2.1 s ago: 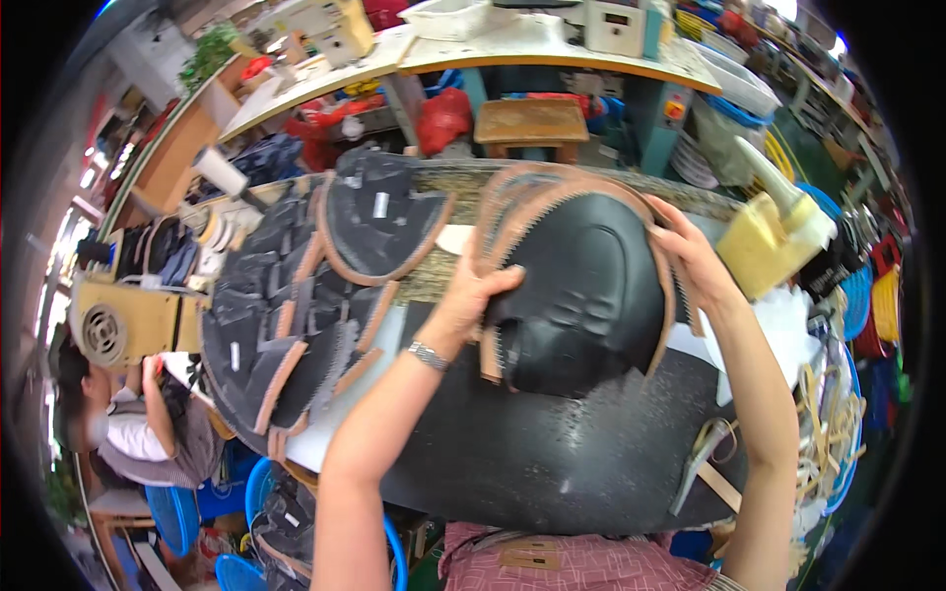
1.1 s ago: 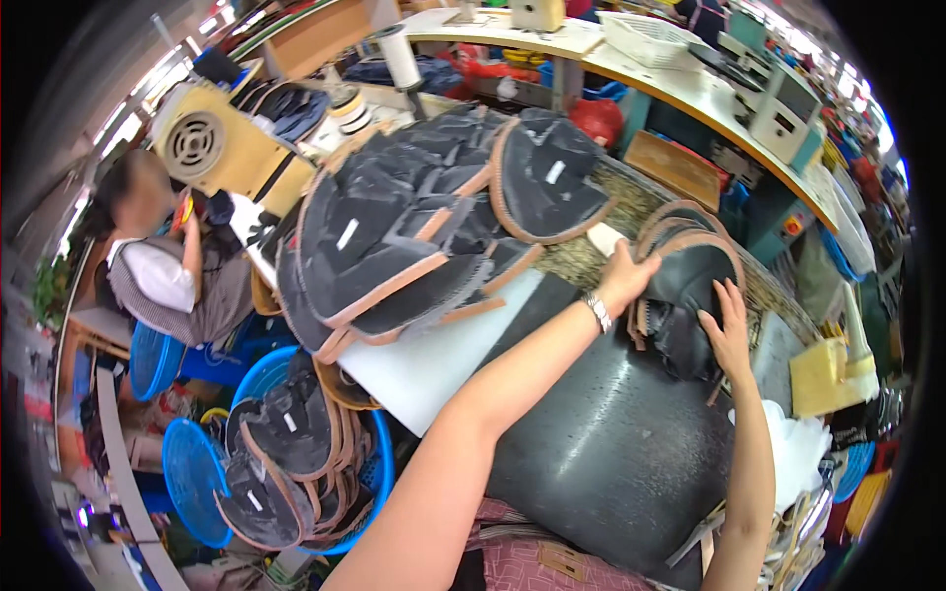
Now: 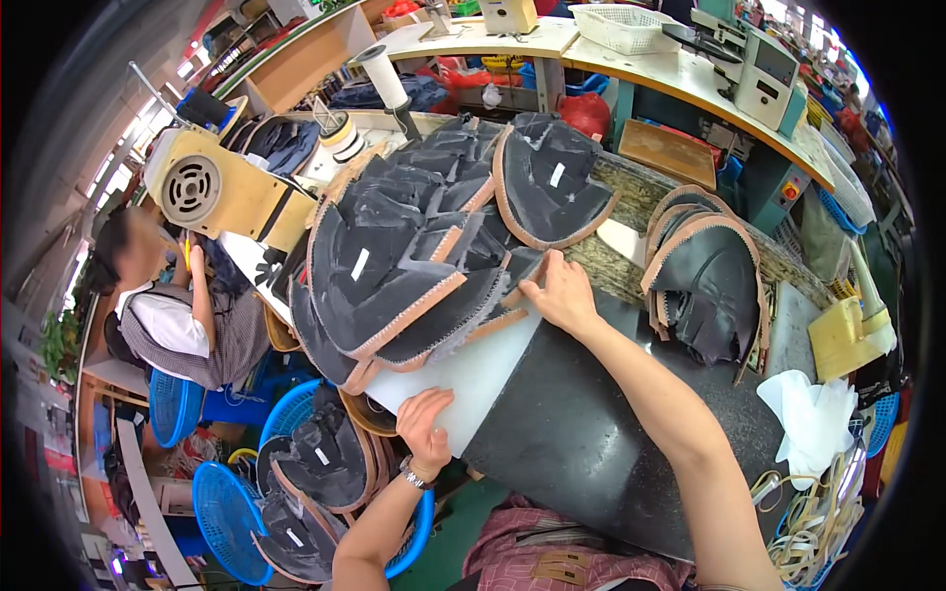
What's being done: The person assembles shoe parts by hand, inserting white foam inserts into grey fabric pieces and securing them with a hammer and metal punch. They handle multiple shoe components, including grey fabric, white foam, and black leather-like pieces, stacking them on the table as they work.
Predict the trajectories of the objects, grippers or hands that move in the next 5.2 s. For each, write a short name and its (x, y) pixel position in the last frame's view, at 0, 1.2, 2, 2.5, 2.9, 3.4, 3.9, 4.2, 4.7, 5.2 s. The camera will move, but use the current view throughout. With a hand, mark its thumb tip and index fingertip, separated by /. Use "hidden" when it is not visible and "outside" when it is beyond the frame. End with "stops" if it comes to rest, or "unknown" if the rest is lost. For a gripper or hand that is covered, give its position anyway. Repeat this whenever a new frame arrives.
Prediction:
stack of black shoe uppers with tan trim: (705, 284) (703, 287) (582, 206) (556, 274) (579, 266) stops
white cutting board: (461, 372) (599, 420) (599, 420) (601, 427) (652, 387) stops
black shoe upper with tan trim: hidden hidden hidden (576, 266) (650, 439) (671, 449) stops
wooden-handled hammer: (757, 508) (757, 508) (757, 508) (757, 508) (743, 523) (756, 533) (751, 504) (748, 508) (766, 511) (766, 511)
small metal punch: hidden hidden hidden hidden hidden (749, 341) (718, 322) (615, 358) (782, 402) (818, 393)
left hand: (439, 426)/(445, 399) (629, 224)/(599, 214) (573, 297)/(589, 269) (507, 317)/(549, 289) (583, 511)/(619, 491) (736, 349)/(737, 346) (713, 338)/(705, 332) (612, 379)/(609, 370) (777, 413)/(772, 400) (813, 406)/(809, 402)
right hand: (524, 283)/(549, 260) (721, 336)/(746, 315) (616, 232)/(618, 178) (626, 418)/(630, 378) (739, 548)/(757, 526) (739, 551)/(748, 543) (746, 527)/(758, 500) (738, 529)/(751, 505) (859, 414)/(859, 408) (846, 385)/(843, 380)

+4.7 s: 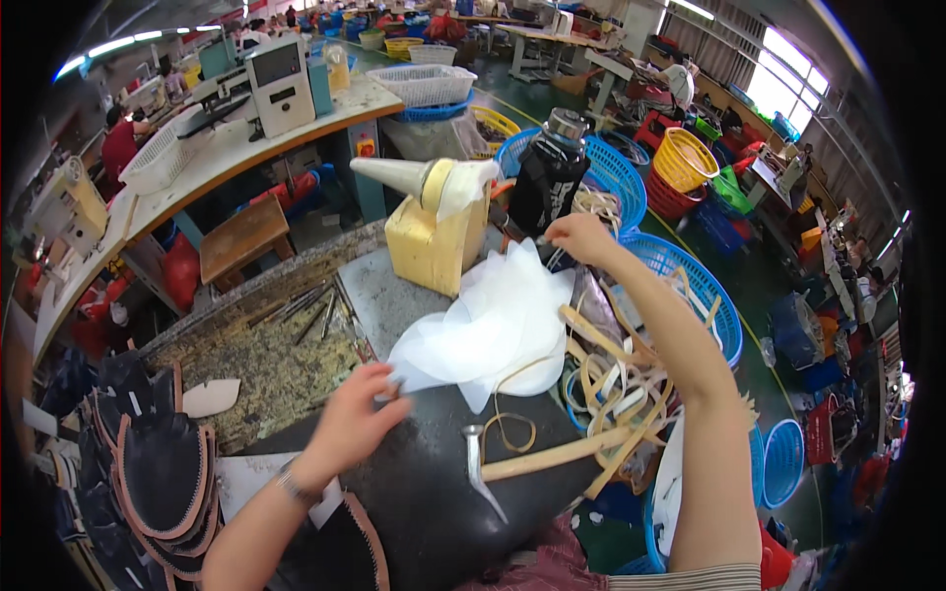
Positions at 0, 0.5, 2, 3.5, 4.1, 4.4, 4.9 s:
small metal punch: (396, 390) (471, 296) (242, 474) hidden (256, 526) (263, 523) (277, 526)
metal lasting pliers with hammer head: hidden (483, 225) hidden (317, 512) (327, 526) (324, 521) (296, 495)
left hand: (399, 406)/(384, 402) (478, 311)/(471, 312) (253, 493)/(247, 496) (307, 583)/(296, 581) (269, 530)/(270, 527) (272, 527)/(273, 527) (285, 532)/(274, 534)
right hand: (550, 243)/(545, 239) (510, 242)/(504, 240) (564, 222)/(546, 201) (338, 527)/(305, 504) (347, 545)/(312, 521) (341, 541)/(314, 519) (300, 538)/(287, 527)

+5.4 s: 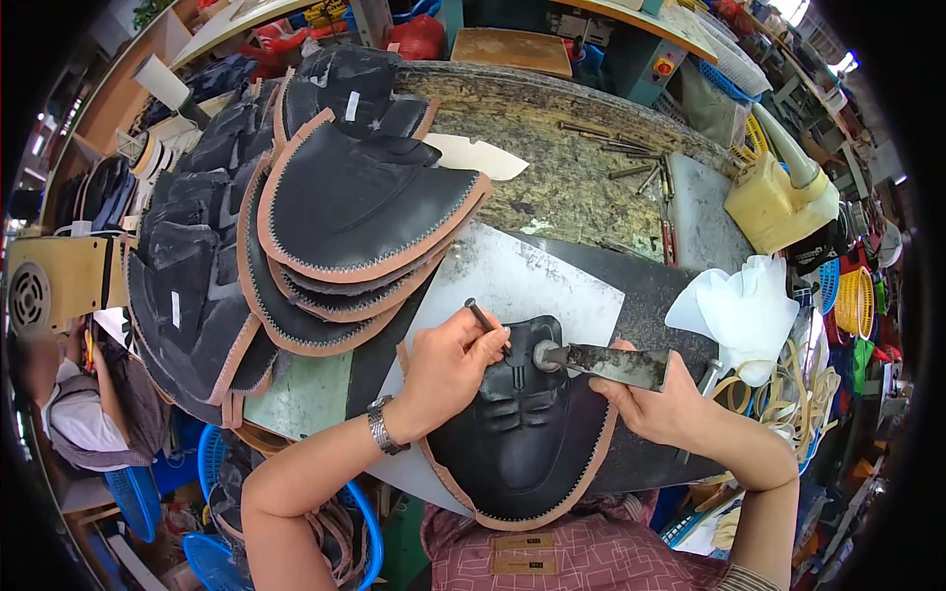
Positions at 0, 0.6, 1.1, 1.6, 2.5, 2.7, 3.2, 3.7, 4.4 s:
black shoe upper with tan trim: (520, 426) (520, 426) (520, 426) (520, 426) (511, 431) (534, 412) (628, 196) stops
black shoe upper with tan trim: (365, 198) (365, 198) (365, 198) (365, 198) (365, 198) (365, 198) (395, 203) (426, 306) (513, 438)
small metal punch: (485, 321) (487, 309) (516, 316) (500, 317) (407, 272) (348, 171) (354, 157) (368, 124) hidden
metal lasting pliers with hammer head: (606, 363) (619, 372) (632, 357) (613, 376) (564, 386) (586, 365) (679, 178) (691, 245) (595, 357)
left hand: (503, 330)/(497, 332) (510, 326)/(501, 328) (529, 335)/(520, 333) (514, 324)/(511, 326) (420, 278)/(406, 286) (349, 190)/(326, 195) (420, 147)/(400, 148) (432, 174)/(376, 186) (509, 419)/(500, 409)
right hand: (600, 390)/(590, 380) (612, 398)/(613, 388) (627, 389)/(620, 369) (610, 400)/(603, 390) (583, 402)/(587, 377) (603, 372)/(611, 349) (679, 205)/(687, 188) (680, 266)/(684, 252) (590, 392)/(584, 373)

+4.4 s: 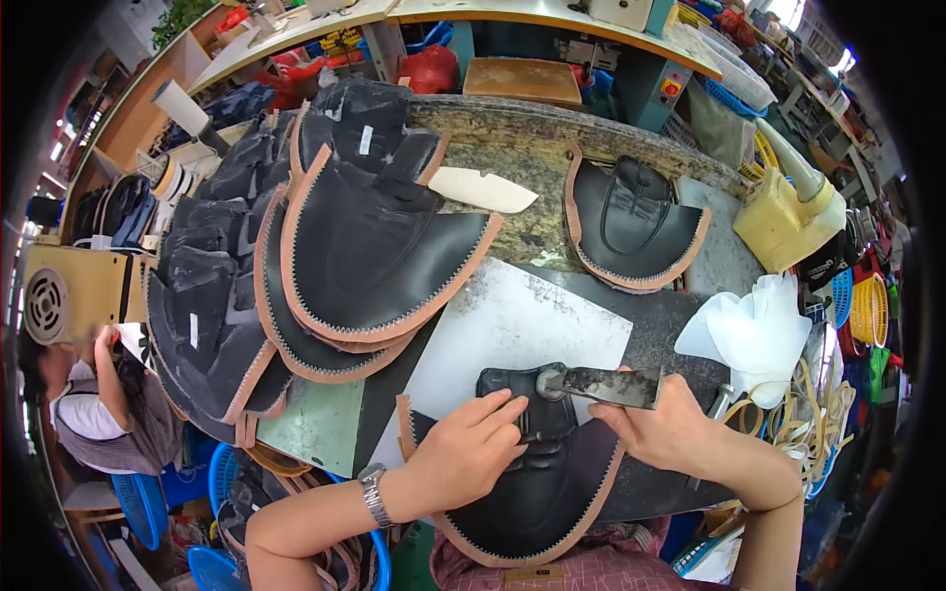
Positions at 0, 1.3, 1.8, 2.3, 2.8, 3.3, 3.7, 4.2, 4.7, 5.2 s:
black shoe upper with tan trim: (520, 465) (518, 469) (518, 469) (518, 469) (518, 469) (518, 469) (518, 469) (526, 455) (627, 228) (630, 238)
black shoe upper with tan trim: (377, 244) (377, 244) (377, 244) (377, 244) (377, 244) (377, 244) (377, 244) (386, 253) (386, 252) (519, 464)
small metal punch: hidden hidden (503, 375) (500, 362) (519, 384) (509, 371) (449, 271) (382, 161) (399, 155) (453, 387)
metal lasting pliers with hammer head: (603, 386) (628, 430) (615, 411) (611, 430) (691, 421) (618, 423) (638, 444) (588, 408) (696, 223) (659, 372)
left hand: (517, 447)/(508, 437) (526, 399)/(519, 391) (513, 389)/(506, 385) (511, 365)/(510, 371) (530, 393)/(521, 387) (519, 377)/(516, 377) (540, 407)/(530, 401) (387, 181)/(373, 196) (401, 178)/(391, 174) (460, 401)/(454, 398)
right hand: (598, 421)/(592, 402) (624, 435)/(617, 420) (614, 440)/(605, 427) (604, 455)/(602, 441) (621, 446)/(617, 432) (612, 446)/(609, 439) (639, 468)/(636, 444) (608, 409)/(611, 386) (696, 229)/(701, 214) (644, 400)/(642, 384)

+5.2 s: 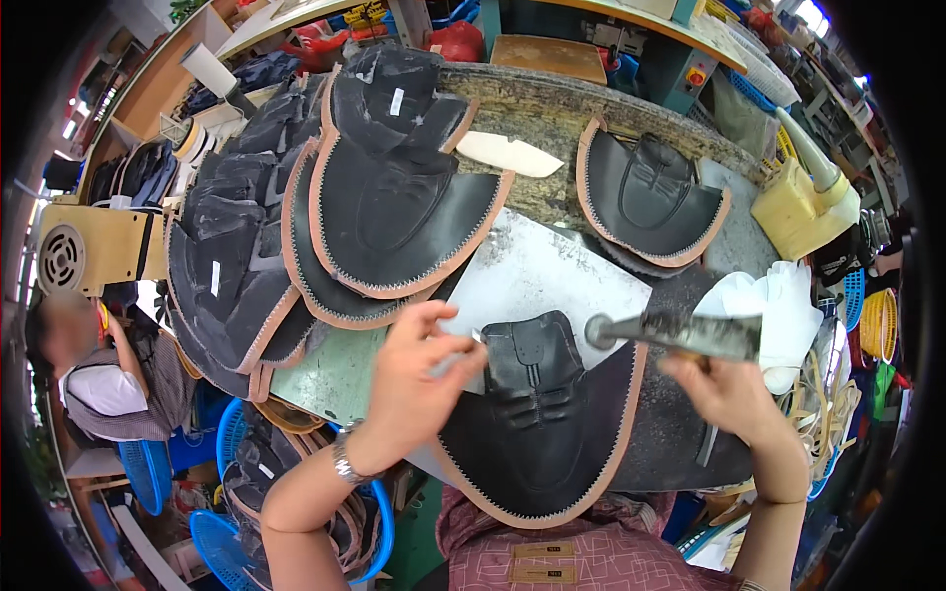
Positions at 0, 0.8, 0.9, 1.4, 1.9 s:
small metal punch: (476, 338) (517, 327) (512, 346) (514, 326) (512, 312)
metal lasting pliers with hammer head: (677, 334) (648, 349) (742, 368) (628, 371) (627, 374)
left hand: (482, 353)/(475, 350) (521, 343)/(511, 338) (520, 357)/(510, 349) (526, 340)/(518, 336) (524, 323)/(518, 326)
right hand: (663, 360)/(660, 345) (625, 383)/(630, 358) (621, 386)/(627, 362) (626, 400)/(625, 380) (620, 399)/(618, 386)

